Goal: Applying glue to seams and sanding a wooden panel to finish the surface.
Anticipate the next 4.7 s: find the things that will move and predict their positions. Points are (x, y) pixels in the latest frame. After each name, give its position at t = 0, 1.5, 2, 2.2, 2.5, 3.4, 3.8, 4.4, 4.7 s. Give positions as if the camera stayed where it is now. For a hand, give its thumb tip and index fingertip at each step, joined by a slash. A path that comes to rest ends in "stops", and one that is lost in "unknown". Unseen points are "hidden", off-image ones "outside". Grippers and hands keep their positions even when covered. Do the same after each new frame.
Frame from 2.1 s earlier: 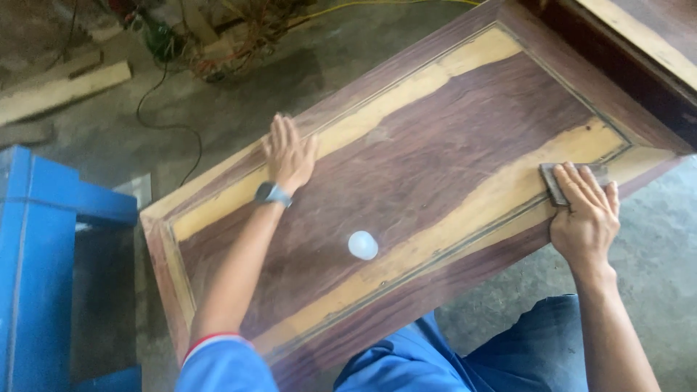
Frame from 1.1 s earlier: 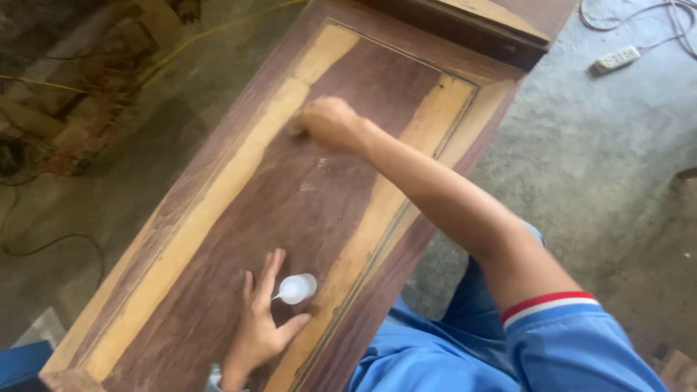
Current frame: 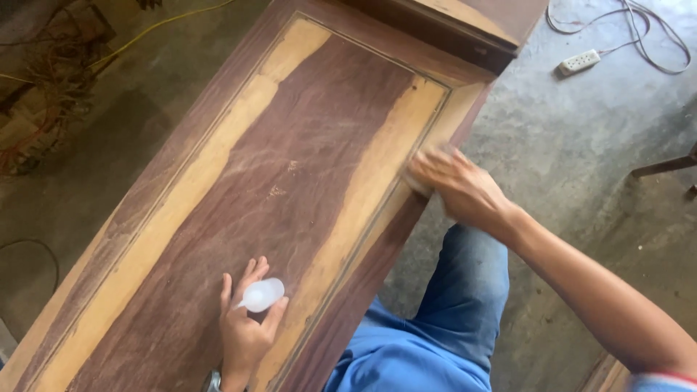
small white plastic glue bottle: (261, 295) (343, 162) (356, 161) (357, 161) (361, 160) (367, 161) (364, 163) (361, 166) (358, 166)
gray-brown sandpaper pad: (427, 172) (454, 98) stops
left hand: (285, 300)/(269, 269) (340, 170)/(345, 149) (351, 166)/(361, 146) (349, 167)/(361, 145) (348, 166)/(364, 144) (347, 167)/(369, 145) (346, 168)/(367, 147) (349, 173)/(365, 150) (349, 174)/(360, 150)
right hand: (448, 189)/(408, 166) (464, 120)/(442, 91) (464, 117)/(443, 91) (463, 116)/(443, 91) stops

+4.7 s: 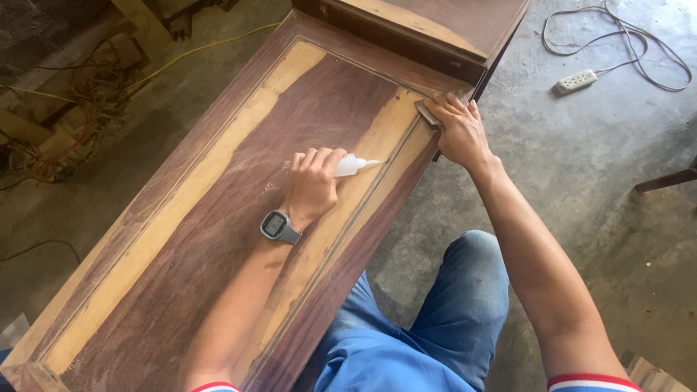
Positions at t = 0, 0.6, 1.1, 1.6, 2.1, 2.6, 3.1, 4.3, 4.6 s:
small white plastic glue bottle: (341, 166) (345, 164) (341, 166) (185, 246) (176, 265) (173, 263) (171, 264) (177, 264) (175, 258)
gray-brown sandpaper pad: (436, 110) (435, 110) (434, 110) (354, 91) (310, 164) (378, 126) (259, 175) (411, 173) (406, 172)
left hand: (336, 175)/(345, 153) (339, 174)/(349, 152) (340, 177)/(346, 153) (207, 252)/(176, 242) (198, 271)/(170, 265) (190, 271)/(166, 262) (187, 270)/(165, 264) (191, 268)/(165, 256) (190, 267)/(166, 257)
right hand: (440, 123)/(425, 102) (440, 124)/(425, 102) (439, 123)/(425, 102) (362, 107)/(355, 97) (326, 164)/(310, 173) (401, 129)/(357, 139) (264, 185)/(250, 191) (429, 186)/(392, 171) (428, 185)/(383, 171)

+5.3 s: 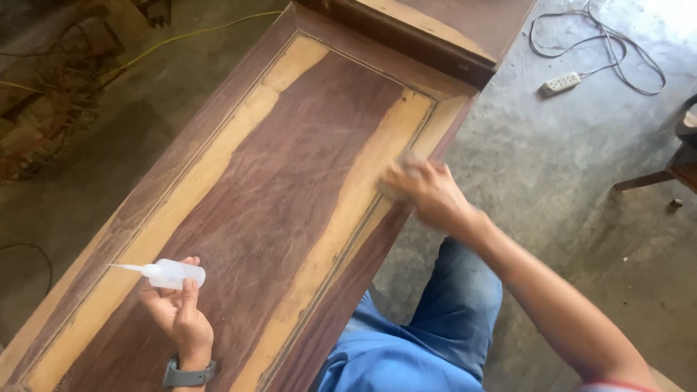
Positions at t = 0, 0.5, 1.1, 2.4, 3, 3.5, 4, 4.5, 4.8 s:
small white plastic glue bottle: (174, 274) (309, 157) (373, 118) (396, 110) (397, 108) (396, 108) (297, 100) (197, 133) (195, 134)
gray-brown sandpaper pad: (400, 181) (399, 188) (448, 100) (449, 101) (448, 101) (447, 102) (448, 101) (448, 99) (444, 81)
left hand: (190, 279)/(161, 269) (320, 167)/(300, 148) (362, 128)/(365, 110) (368, 118)/(386, 101) (359, 117)/(388, 99) (362, 118)/(386, 99) (300, 116)/(281, 93) (215, 138)/(193, 126) (219, 142)/(185, 125)
right hand: (412, 193)/(381, 175) (411, 200)/(384, 182) (453, 117)/(441, 88) (450, 119)/(445, 86) (451, 117)/(444, 86) (450, 119)/(444, 86) (443, 114)/(444, 86) (461, 116)/(446, 82) (443, 94)/(440, 88)

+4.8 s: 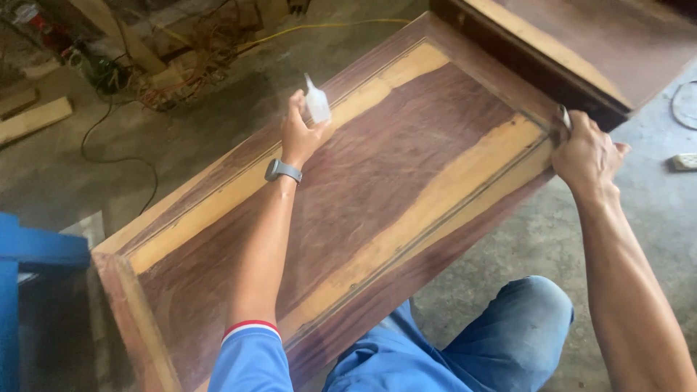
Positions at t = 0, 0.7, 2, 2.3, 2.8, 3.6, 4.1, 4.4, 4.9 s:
small white plastic glue bottle: (317, 105) (355, 115) stops
gray-brown sandpaper pad: (565, 120) (202, 265) (527, 117) (535, 152) (555, 231) (592, 313) outside (631, 365) (607, 371)
left hand: (326, 119)/(305, 96) (201, 252)/(189, 260) (512, 129)/(510, 131) (441, 108)/(438, 101) (561, 210)/(531, 226) (443, 161)/(418, 136) (494, 110)/(460, 84) (577, 133)/(561, 111) (529, 209)/(533, 165)
right hand: (560, 132)/(558, 126) (383, 252)/(378, 214) (541, 314)/(542, 296) (541, 318)/(542, 300) (568, 277)/(580, 255) (589, 319)/(595, 307) outside (629, 372)/(645, 364) (606, 374)/(626, 364)

